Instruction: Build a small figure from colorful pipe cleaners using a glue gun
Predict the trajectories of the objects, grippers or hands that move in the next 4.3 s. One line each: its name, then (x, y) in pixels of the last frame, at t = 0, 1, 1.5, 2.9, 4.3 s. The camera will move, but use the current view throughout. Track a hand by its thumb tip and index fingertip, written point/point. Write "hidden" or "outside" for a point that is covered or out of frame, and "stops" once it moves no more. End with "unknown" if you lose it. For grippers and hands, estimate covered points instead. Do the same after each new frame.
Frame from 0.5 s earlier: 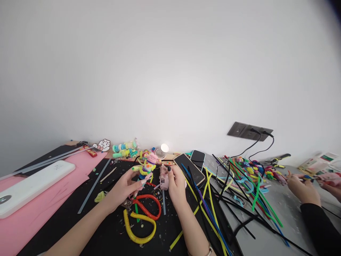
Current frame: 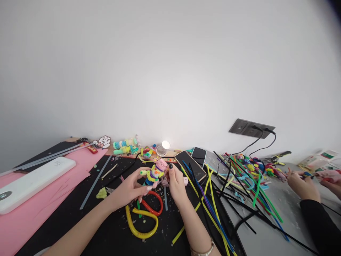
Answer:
colorful pipe cleaner figure: (155, 173) (156, 174) (155, 175) (123, 154) (128, 154)
pink glue gun: (166, 181) (166, 181) (166, 181) (167, 176) (167, 172)
left hand: (152, 186)/(151, 172) (152, 187)/(152, 173) (153, 186)/(153, 173) (134, 161)/(124, 155) (135, 163)/(130, 157)
right hand: (170, 165)/(168, 176) (169, 167)/(169, 178) (169, 166)/(168, 178) (172, 182)/(173, 171) (174, 179)/(172, 168)

